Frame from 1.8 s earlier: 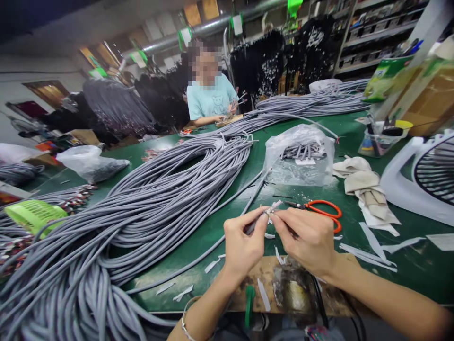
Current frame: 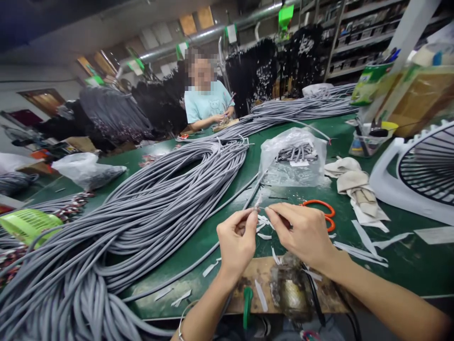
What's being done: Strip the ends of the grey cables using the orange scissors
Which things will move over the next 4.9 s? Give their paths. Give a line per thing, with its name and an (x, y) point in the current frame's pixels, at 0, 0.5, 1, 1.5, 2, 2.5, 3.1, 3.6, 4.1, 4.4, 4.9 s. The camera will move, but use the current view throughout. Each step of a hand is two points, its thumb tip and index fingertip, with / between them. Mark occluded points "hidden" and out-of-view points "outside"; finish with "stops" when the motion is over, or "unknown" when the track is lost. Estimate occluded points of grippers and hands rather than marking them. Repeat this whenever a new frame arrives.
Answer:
grey cable: (245, 222) (242, 221) (253, 219) (248, 228) (246, 227) (236, 217) (255, 216) (251, 218) (249, 218) (251, 215) (256, 222)
thin dark pick tool: (284, 221) (283, 220) (283, 220) (284, 219) (284, 219) (288, 232) (275, 199) (282, 221) hidden hidden hidden
left hand: (257, 213)/(260, 211) (254, 210)/(261, 219) (261, 213)/(264, 224) (257, 214)/(261, 225) (255, 215)/(260, 225) (246, 206)/(251, 214) (261, 212)/(265, 225) (263, 215)/(264, 211) (257, 210)/(259, 210) (260, 213)/(262, 216) (265, 221)/(268, 220)
right hand: (269, 211)/(267, 215) (263, 243)/(264, 249) (265, 212)/(267, 222) (263, 213)/(267, 226) (263, 214)/(265, 226) (259, 234)/(265, 236) (267, 203)/(265, 208) (266, 213)/(266, 223) (274, 206)/(272, 211) (270, 210)/(269, 213) (272, 223)/(274, 235)

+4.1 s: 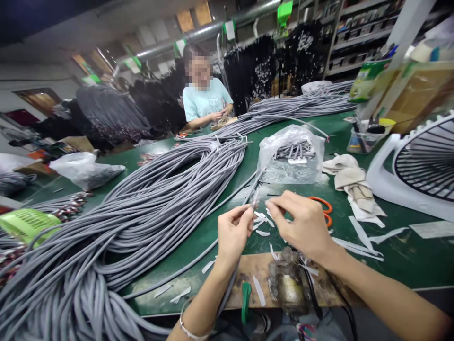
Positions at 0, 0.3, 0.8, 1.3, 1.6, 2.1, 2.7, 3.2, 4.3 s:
grey cable: (247, 214) (250, 212) (254, 218) (228, 214) (245, 208) (245, 212) (241, 210) (253, 217) (242, 218)
thin dark pick tool: hidden hidden hidden hidden (266, 197) (267, 200) (266, 207) (273, 198) (288, 193)
left hand: (255, 207)/(257, 207) (258, 210)/(260, 213) (263, 217)/(266, 216) (240, 208)/(247, 214) (251, 209)/(253, 207) (251, 210)/(254, 211) (243, 196)/(253, 214) (260, 211)/(262, 222) (257, 210)/(259, 212)
right hand: (272, 202)/(270, 207) (268, 207)/(267, 210) (269, 219)/(271, 231) (337, 152)/(309, 185) (246, 212)/(246, 201) (257, 205)/(253, 208) (247, 216)/(249, 203) (261, 203)/(266, 214) (272, 191)/(280, 186)

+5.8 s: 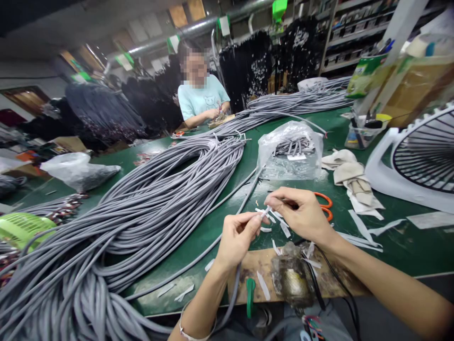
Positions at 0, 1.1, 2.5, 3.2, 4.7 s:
orange-handled scissors: (323, 204) (323, 204) (323, 204) (304, 205) (268, 208)
grey cable: (240, 265) (236, 266) (235, 275) (238, 262) (232, 277)
thin dark pick tool: (289, 202) (289, 198) (277, 193) stops
left hand: (263, 215)/(272, 222) (257, 213)/(266, 223) (255, 211)/(263, 215) (248, 219)/(248, 208) (253, 218)/(249, 196)
right hand: (268, 200)/(267, 203) (261, 209)/(265, 216) (259, 221)/(264, 232) (313, 204)/(309, 203) (251, 211)/(261, 209)

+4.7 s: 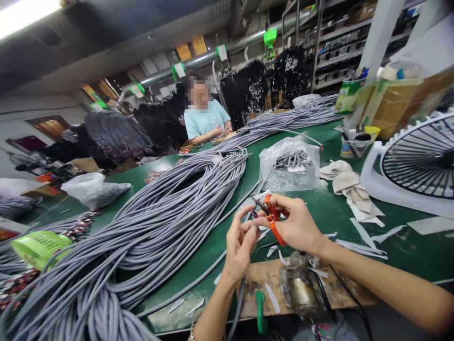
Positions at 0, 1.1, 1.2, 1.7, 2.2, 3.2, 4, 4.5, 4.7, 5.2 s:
orange-handled scissors: (270, 217) (275, 214) (275, 210) (283, 203) (272, 228) (306, 226) (326, 220) stops
grey cable: (242, 284) (249, 270) (249, 271) (252, 266) (240, 281) (241, 318) (255, 309) (256, 304) stops
grey cable: (215, 263) (215, 263) (215, 263) (215, 263) (215, 263) (215, 263) (246, 299) (226, 204) (232, 218) (227, 223)
thin dark pick tool: (279, 204) (279, 204) (279, 204) (279, 204) (279, 204) (279, 204) (290, 191) (303, 203) (290, 215) (290, 212)
left hand: (258, 228)/(254, 207) (249, 216)/(249, 219) (256, 219)/(252, 219) (261, 227)/(258, 220) (245, 228)/(245, 230) (254, 267)/(254, 278) (236, 308)/(232, 317) (230, 234)/(218, 211) (272, 228)/(281, 199) (268, 227)/(277, 218)
right hand: (256, 221)/(265, 218) (256, 217)/(267, 214) (258, 217)/(269, 212) (264, 213)/(276, 210) (262, 230)/(272, 227) (307, 217)/(309, 222) (274, 190)/(269, 200) (277, 199)/(274, 211) (268, 219)/(266, 227) (268, 211)/(271, 216)

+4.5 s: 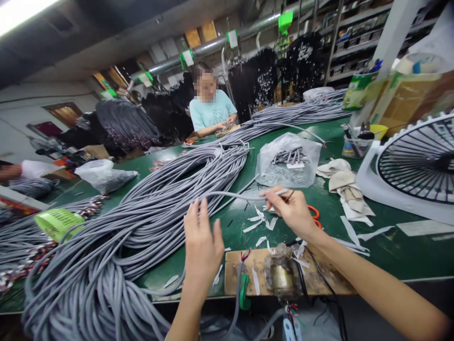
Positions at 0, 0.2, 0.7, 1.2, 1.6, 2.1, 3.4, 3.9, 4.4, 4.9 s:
grey cable: (215, 193) (221, 206) (216, 212) (212, 215) (215, 213) (208, 219) (209, 217) (209, 221) (213, 218) (216, 215)
thin dark pick tool: (289, 197) (276, 208) (277, 205) (274, 214) (276, 212) (275, 213) (280, 210) (287, 205) (278, 199) (280, 203)
left hand: (219, 221)/(210, 200) (258, 218)/(268, 192) (255, 218)/(263, 209) (247, 208)/(250, 200) (251, 213)/(255, 203) (250, 201)/(250, 201) (247, 203)/(253, 206) (245, 196)/(248, 207) (258, 204)/(261, 214) (263, 207)/(267, 225)
right hand: (265, 192)/(262, 203) (254, 209)/(253, 218) (256, 203)/(259, 208) (259, 205)/(263, 219) (258, 202)/(262, 220) (264, 203)/(267, 210) (263, 201)/(263, 205) (262, 207)/(263, 209) (262, 197)/(259, 202) (266, 197)/(260, 197)

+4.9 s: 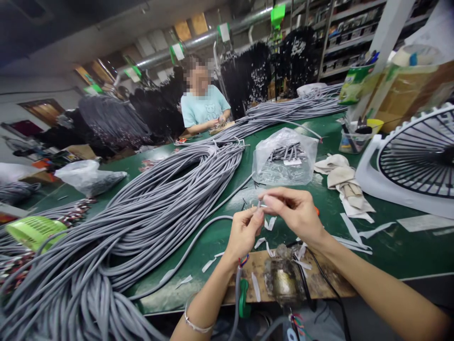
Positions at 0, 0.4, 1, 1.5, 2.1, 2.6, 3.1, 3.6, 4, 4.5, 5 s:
grey cable: (211, 221) (208, 221) (203, 223) (210, 215) (220, 209) (220, 209) (213, 210) stops
thin dark pick tool: (280, 204) (282, 208) (272, 217) (272, 206) hidden hidden hidden hidden hidden hidden hidden
left hand: (262, 209)/(266, 228) (258, 207)/(260, 215) (241, 200)/(248, 194) (258, 219)/(263, 229) (260, 226)/(272, 223) (254, 222)/(266, 214) (246, 214)/(255, 214) (250, 221)/(256, 214) (252, 220)/(258, 211) (254, 221)/(262, 220) (248, 216)/(255, 209)
right hand: (265, 198)/(259, 198) (262, 204)/(261, 206) (256, 213)/(256, 222) (255, 208)/(256, 212) (257, 205)/(275, 222) (257, 204)/(274, 222) (264, 203)/(261, 205) (263, 205)/(262, 204) (263, 208)/(262, 208) (265, 213)/(254, 216) (254, 219)/(258, 223)

